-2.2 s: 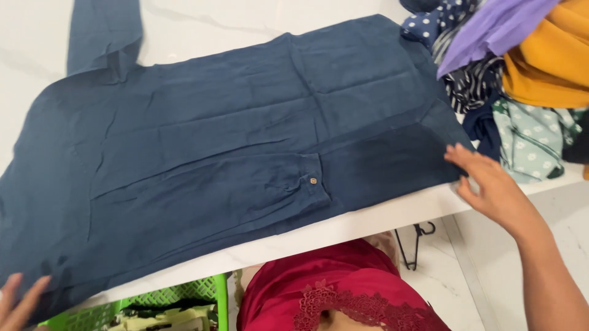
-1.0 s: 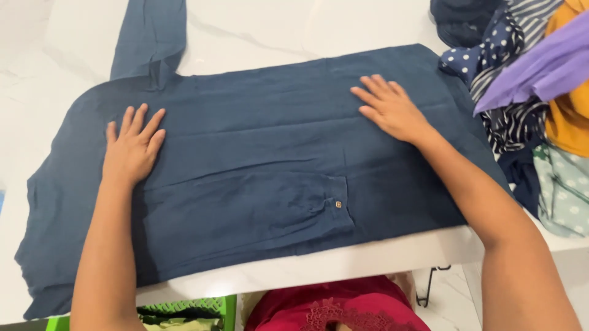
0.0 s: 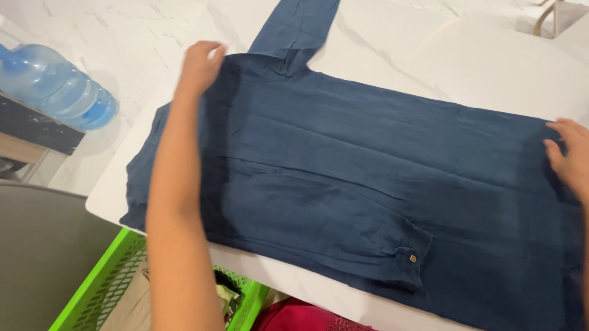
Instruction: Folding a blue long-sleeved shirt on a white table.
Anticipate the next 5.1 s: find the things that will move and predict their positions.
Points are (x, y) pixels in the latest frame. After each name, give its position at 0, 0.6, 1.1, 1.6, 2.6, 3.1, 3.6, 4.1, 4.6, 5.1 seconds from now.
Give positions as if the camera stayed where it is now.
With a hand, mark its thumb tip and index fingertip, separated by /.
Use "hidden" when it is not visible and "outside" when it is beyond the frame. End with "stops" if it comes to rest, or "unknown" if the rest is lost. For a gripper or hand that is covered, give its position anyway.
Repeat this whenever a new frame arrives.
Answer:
blue long-sleeved shirt: (354, 179) (349, 180) (352, 193) (356, 209) (333, 234) (310, 254) (304, 275) (396, 269) (350, 215) (334, 207)
left hand: (223, 48)/(223, 49) (266, 25)/(253, 24) unknown

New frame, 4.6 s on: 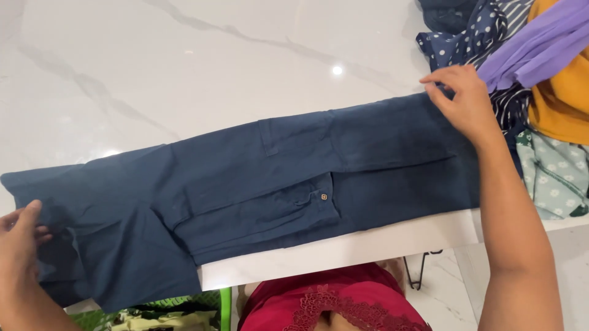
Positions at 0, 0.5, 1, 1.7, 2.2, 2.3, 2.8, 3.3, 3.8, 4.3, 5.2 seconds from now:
blue long-sleeved shirt: (258, 188) (246, 188) (268, 187) (253, 186) (260, 173) (256, 171) (249, 170) (258, 154) (251, 154) (249, 156) (257, 160)
left hand: (37, 204)/(28, 210) outside (40, 148)/(9, 137) (242, 140)/(250, 123) (261, 135)/(265, 112) (252, 132)/(253, 109) (227, 122)/(224, 98) (113, 135)/(100, 119) (90, 121)/(79, 107) (214, 154)/(223, 145) (279, 118)/(284, 101)
right hand: (427, 88)/(419, 84) (415, 95)/(415, 93) (418, 92)/(416, 89) (367, 113)/(351, 103) (383, 108)/(384, 81) (396, 102)/(396, 77) (373, 84)/(370, 60) (395, 81)/(395, 58) (407, 103)/(406, 85) (408, 137)/(407, 124) (305, 116)/(286, 105)

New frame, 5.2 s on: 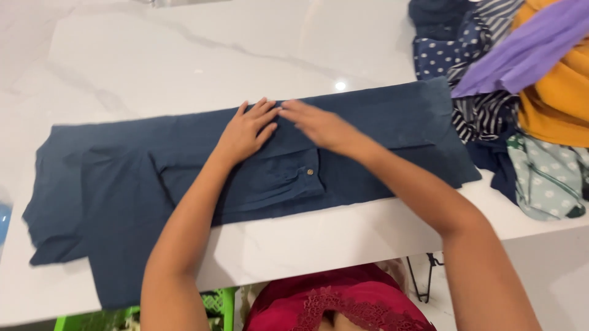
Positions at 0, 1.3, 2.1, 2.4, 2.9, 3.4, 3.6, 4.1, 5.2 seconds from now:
left hand: (275, 126)/(280, 110) (175, 137)/(177, 116) (155, 122)/(147, 102) (229, 141)/(224, 116) (179, 141)/(167, 123) (186, 137)/(180, 119) (186, 140)/(180, 120) (192, 134)/(181, 116) (85, 142)/(80, 130)
right hand: (299, 123)/(281, 113) (391, 104)/(396, 84) (379, 97)/(383, 73) (269, 144)/(255, 113) (265, 153)/(255, 130) (223, 138)/(213, 115) (221, 155)/(207, 135) (270, 150)/(256, 131) (266, 144)/(253, 123)

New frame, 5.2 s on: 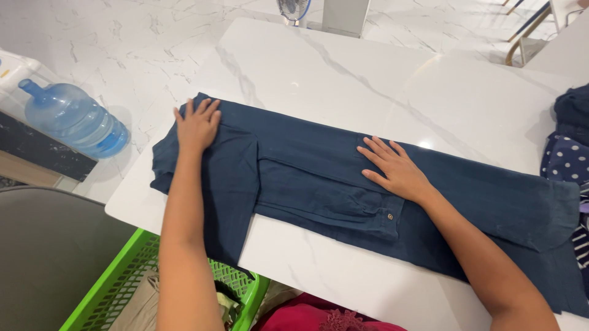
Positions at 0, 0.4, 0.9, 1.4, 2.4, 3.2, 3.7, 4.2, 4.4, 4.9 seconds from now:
blue long-sleeved shirt: (345, 184) (345, 184) (345, 184) (345, 184) (345, 184) (346, 197) (345, 202) (329, 205) (335, 195) (343, 185)
left hand: (219, 112)/(219, 101) (329, 139)/(335, 132) (369, 164)/(374, 143) (365, 163)/(373, 142) (123, 176)/(125, 163) (184, 287)/(174, 299) (251, 188)/(245, 199) (229, 99)/(246, 126) (251, 118)/(253, 137) (237, 129)/(239, 147)
right hand: (362, 174)/(357, 150) (371, 166)/(367, 148) (401, 173)/(400, 150) (489, 191)/(503, 172) unknown

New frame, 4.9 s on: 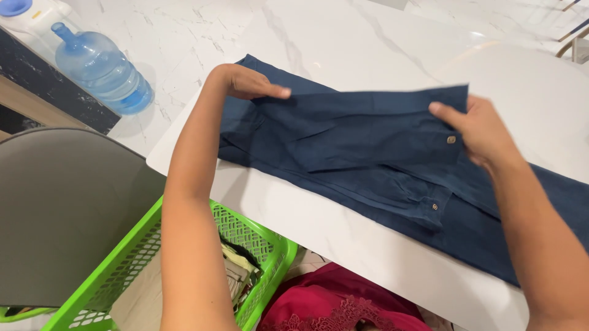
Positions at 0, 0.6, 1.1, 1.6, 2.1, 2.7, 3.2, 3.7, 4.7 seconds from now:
left hand: (290, 93)/(283, 113) (270, 96)/(267, 95) (265, 90)/(259, 76) (317, 121)/(321, 107) (304, 131)/(311, 115) (248, 95)/(250, 76) (297, 111)/(303, 97) (236, 90)/(240, 78) (203, 124)/(204, 118)
right hand: (430, 107)/(430, 110) (401, 149)/(402, 142) (405, 152)/(421, 125) (376, 141)/(369, 124) (338, 160)/(332, 136) stops

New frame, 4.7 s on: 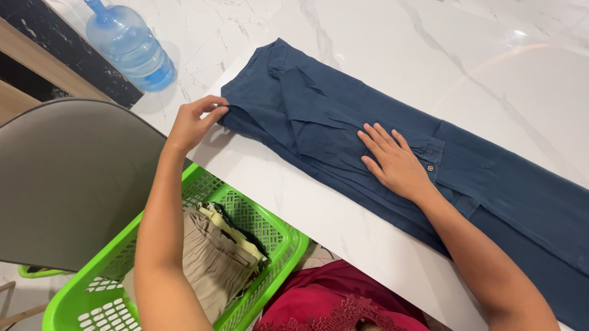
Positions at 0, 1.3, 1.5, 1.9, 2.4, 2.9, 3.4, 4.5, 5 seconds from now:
left hand: (228, 110)/(230, 104) (340, 122)/(348, 99) (342, 128)/(350, 110) (338, 126)/(347, 109) (338, 125)/(348, 106) (319, 113)/(327, 98) (488, 179)/(493, 160) (474, 208)/(490, 186) (488, 187)/(492, 185)
right hand: (362, 161)/(359, 135) (362, 159)/(358, 133) (365, 154)/(374, 125) (419, 186)/(425, 155) (587, 268)/outside (579, 229)/outside outside outside (560, 226)/(566, 204)

